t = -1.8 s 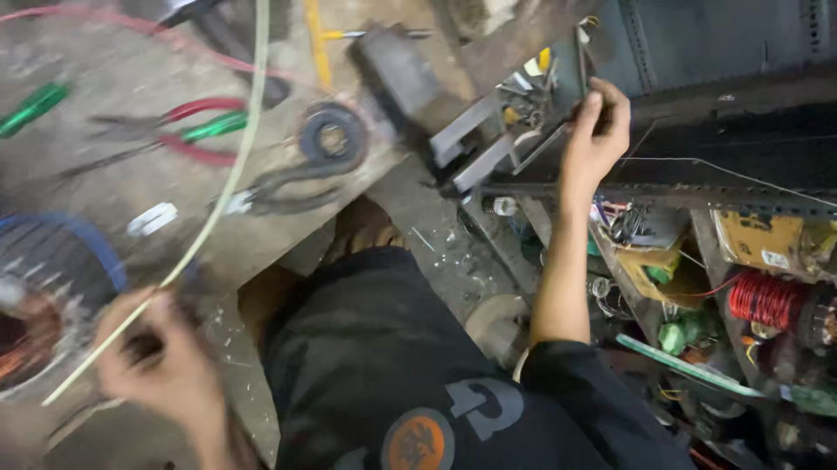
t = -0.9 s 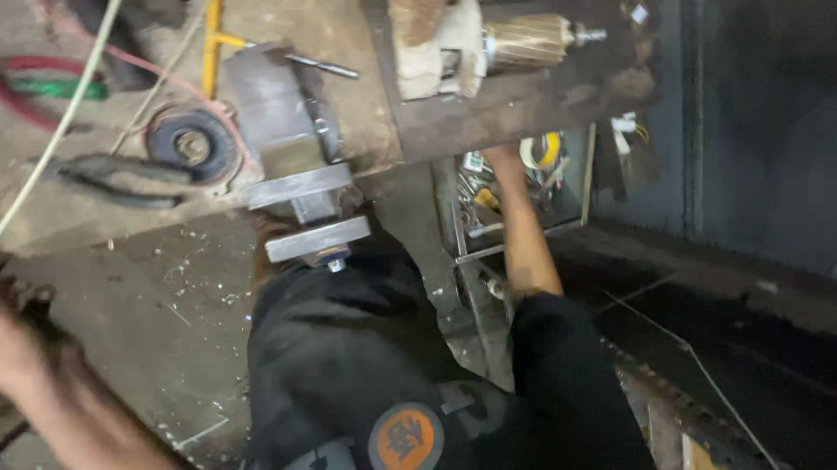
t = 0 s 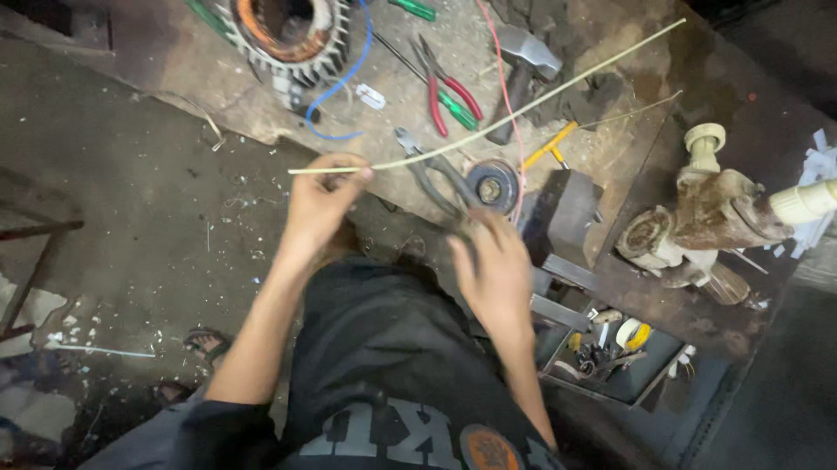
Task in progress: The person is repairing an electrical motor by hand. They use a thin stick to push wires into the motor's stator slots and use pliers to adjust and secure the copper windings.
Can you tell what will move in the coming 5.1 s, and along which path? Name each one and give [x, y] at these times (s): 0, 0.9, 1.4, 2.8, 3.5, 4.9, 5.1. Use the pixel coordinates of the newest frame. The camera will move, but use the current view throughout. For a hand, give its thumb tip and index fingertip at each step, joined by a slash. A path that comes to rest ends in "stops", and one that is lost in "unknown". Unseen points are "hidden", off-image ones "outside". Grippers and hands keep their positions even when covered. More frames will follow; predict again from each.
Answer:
long cream insulation sleeve: [504, 121] [487, 124] [488, 114] [502, 62] stops
short cream insulation sleeve: hidden hidden hidden [341, 174] [421, 189] [526, 191] [519, 179]
dark-handled cutting pliers: [435, 176] [418, 224] [405, 213] [405, 182] [430, 142] stops
blue lead wire: [343, 81] [343, 81] [343, 81] [343, 81] [343, 81] [378, 35] [377, 34]
left hand: [374, 168]/[371, 160] [373, 171]/[378, 166] [383, 175]/[388, 168] [362, 181]/[363, 171] [364, 194]/[371, 170] [409, 160]/[411, 133] [409, 159]/[414, 133]
right hand: [454, 243]/[465, 224] [390, 217]/[400, 217] [382, 214]/[390, 207] [402, 203]/[430, 163] [411, 186]/[401, 179] [504, 191]/[495, 187] [495, 185]/[490, 179]

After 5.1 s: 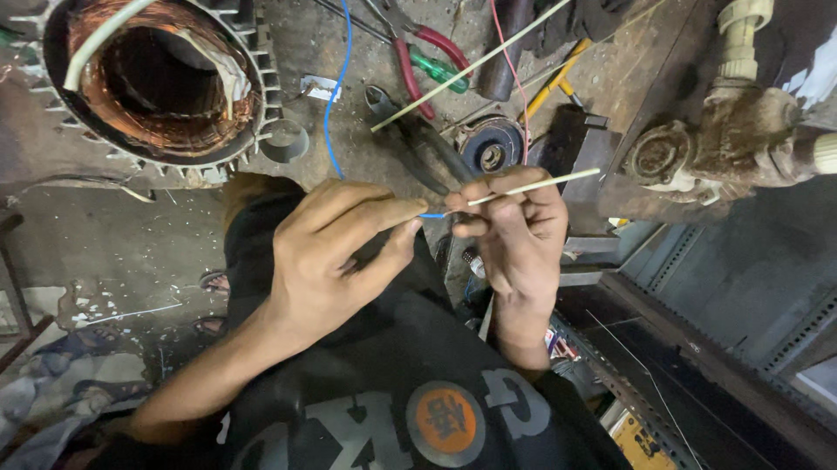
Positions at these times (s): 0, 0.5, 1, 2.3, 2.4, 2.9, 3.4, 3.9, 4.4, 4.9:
short cream insulation sleeve: [534, 187] [532, 181] [530, 178] [516, 188] [523, 191] [509, 184] [439, 160] [320, 129] hidden hidden
blue lead wire: [331, 102] [326, 101] [322, 103] [349, 62] [358, 61] [350, 64] [375, 66] [304, 15] [251, 0] [269, 223]
left hand: [411, 226]/[412, 203] [414, 220]/[412, 196] [415, 213]/[414, 189] [421, 206]/[431, 180] [412, 195]/[418, 162] [399, 189]/[419, 161] [489, 274]/[534, 230] [363, 262]/[356, 241] [276, 205]/[250, 188] [290, 238]/[265, 219]
right hand: [506, 199]/[497, 185] [494, 199]/[491, 180] [490, 193]/[486, 181] [471, 196]/[473, 181] [477, 195]/[476, 182] [462, 186]/[463, 173] [485, 179]/[453, 156] [400, 116]/[381, 97] [342, 132]/[341, 112] [352, 145]/[331, 119]

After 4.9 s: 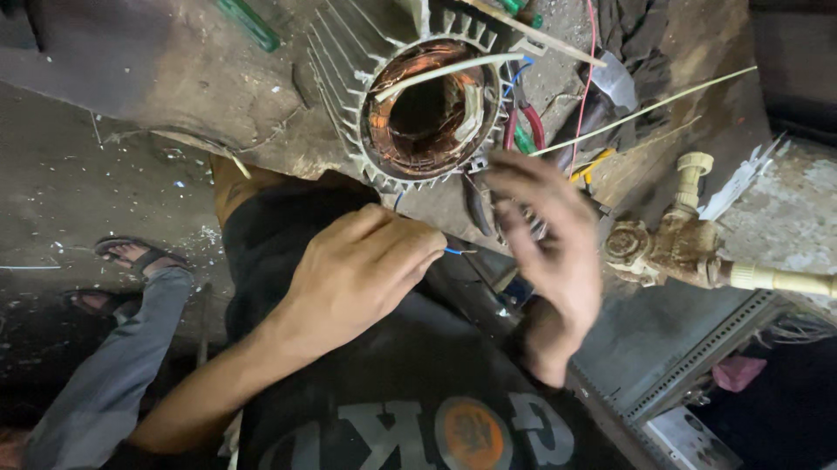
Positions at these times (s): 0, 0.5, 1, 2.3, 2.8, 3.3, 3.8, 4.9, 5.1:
short cream insulation sleeve: hidden hidden hidden hidden hidden hidden [517, 232] [541, 203] [587, 226]
dark-handled cutting pliers: [479, 202] [479, 202] [479, 202] [479, 202] [479, 202] [479, 202] [479, 202] [495, 184] [497, 181]
blue lead wire: [452, 251] [457, 208] [492, 150] [512, 88] [514, 82] [527, 79] [559, 117] [544, 105] [544, 105]
left hand: [433, 260]/[432, 243] [443, 228]/[435, 207] [483, 173]/[471, 153] [470, 138]/[484, 94] [478, 143]/[487, 112] [478, 144]/[484, 96] [426, 225]/[435, 205] [536, 233]/[547, 205] [581, 240]/[592, 212]
right hand: [509, 200]/[502, 177] [510, 125]/[517, 118] [527, 137]/[532, 131] [501, 134]/[514, 121] [525, 119]/[524, 109] [533, 121]/[534, 114] [517, 206]/[520, 182] [473, 167]/[481, 136] [488, 191]/[515, 167]

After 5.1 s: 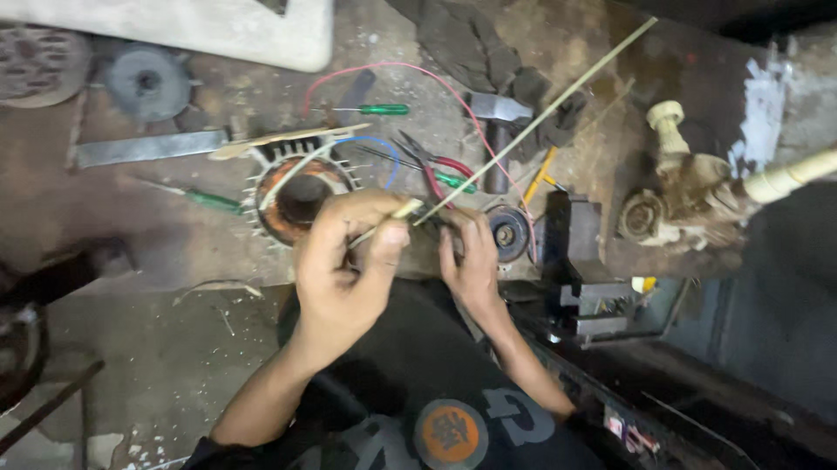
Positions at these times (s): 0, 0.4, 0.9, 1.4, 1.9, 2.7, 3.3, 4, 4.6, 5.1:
short cream insulation sleeve: [392, 219] [445, 234] [453, 240] [452, 232] [446, 232] [426, 226] [463, 203] [417, 193] [460, 198] [489, 202]
dark-handled cutting pliers: [447, 225] [456, 257] [477, 271] [471, 250] [472, 257] [457, 248] [486, 215] outside [445, 175] [450, 165]
left hand: [396, 230]/[388, 210] [456, 240]/[447, 224] [461, 250]/[453, 231] [458, 240]/[445, 224] [453, 237]/[439, 227] [437, 227]/[421, 218] [451, 223]/[442, 214] [416, 199]/[427, 185] [423, 221]/[416, 203] [481, 233]/[485, 160]
right hand: [439, 235]/[443, 208] [448, 269]/[462, 246] [456, 272]/[457, 252] [457, 255]/[470, 227] [458, 251]/[465, 235] [446, 243]/[449, 229] [479, 212]/[491, 198] outside [473, 184]/[465, 172] [481, 217]/[481, 202]

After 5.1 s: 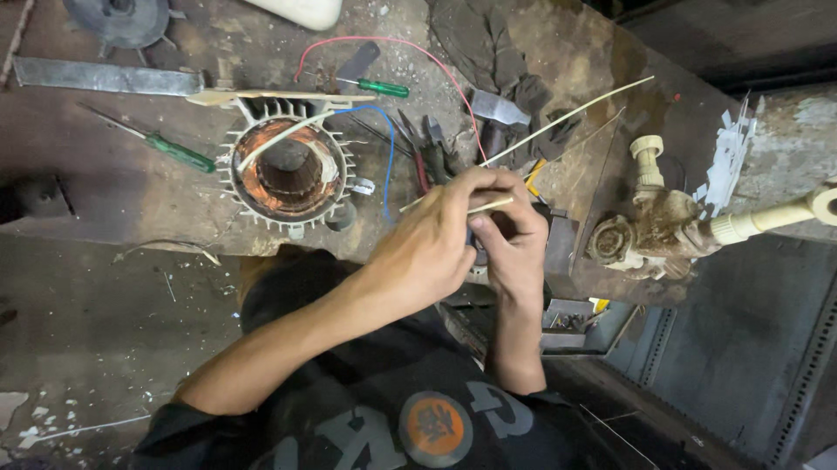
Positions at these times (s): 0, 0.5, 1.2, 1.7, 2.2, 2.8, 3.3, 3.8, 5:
short cream insulation sleeve: [481, 208] [504, 202] [519, 196] [504, 193] hidden hidden hidden hidden hidden
blue lead wire: [392, 137] [386, 153] [386, 163] [394, 150] [381, 128] [337, 117] [336, 127] [324, 124] [330, 132]
left hand: [469, 238]/[488, 165] [427, 232]/[429, 217] [451, 218]/[444, 203] [440, 218]/[433, 177] [438, 274]/[442, 251] [340, 208]/[323, 173] [345, 186]/[330, 156] [343, 188]/[332, 158] [350, 166]/[333, 144]
right hand: [470, 221]/[472, 205] [504, 207]/[502, 198] [505, 197]/[516, 188] [489, 201]/[501, 189] [419, 248]/[427, 225] [378, 173]/[375, 148] [408, 186]/[414, 172] [400, 173]/[409, 167] [392, 162]/[375, 145]

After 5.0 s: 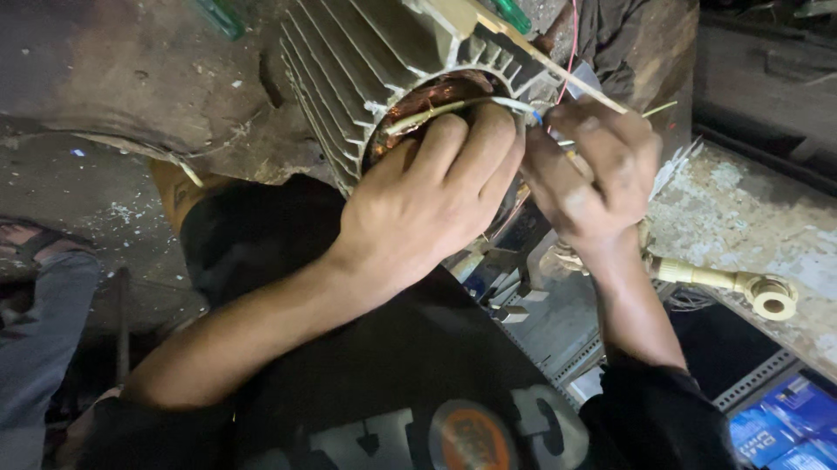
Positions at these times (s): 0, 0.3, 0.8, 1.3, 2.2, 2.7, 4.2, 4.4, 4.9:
left hand: [495, 148]/[493, 109] [495, 149]/[491, 107] [490, 152]/[478, 110] [491, 147]/[482, 108] [496, 143]/[484, 111] [503, 145]/[497, 114] [496, 154]/[502, 110] [494, 159]/[492, 135] [514, 152]/[508, 116]
right hand: [514, 141]/[535, 131] [510, 155]/[531, 139] [528, 168]/[536, 147] [522, 145]/[532, 142] [542, 139]/[550, 139] [545, 123]/[556, 116] [535, 135]/[543, 132] [541, 141]/[559, 131] [538, 177]/[555, 144]

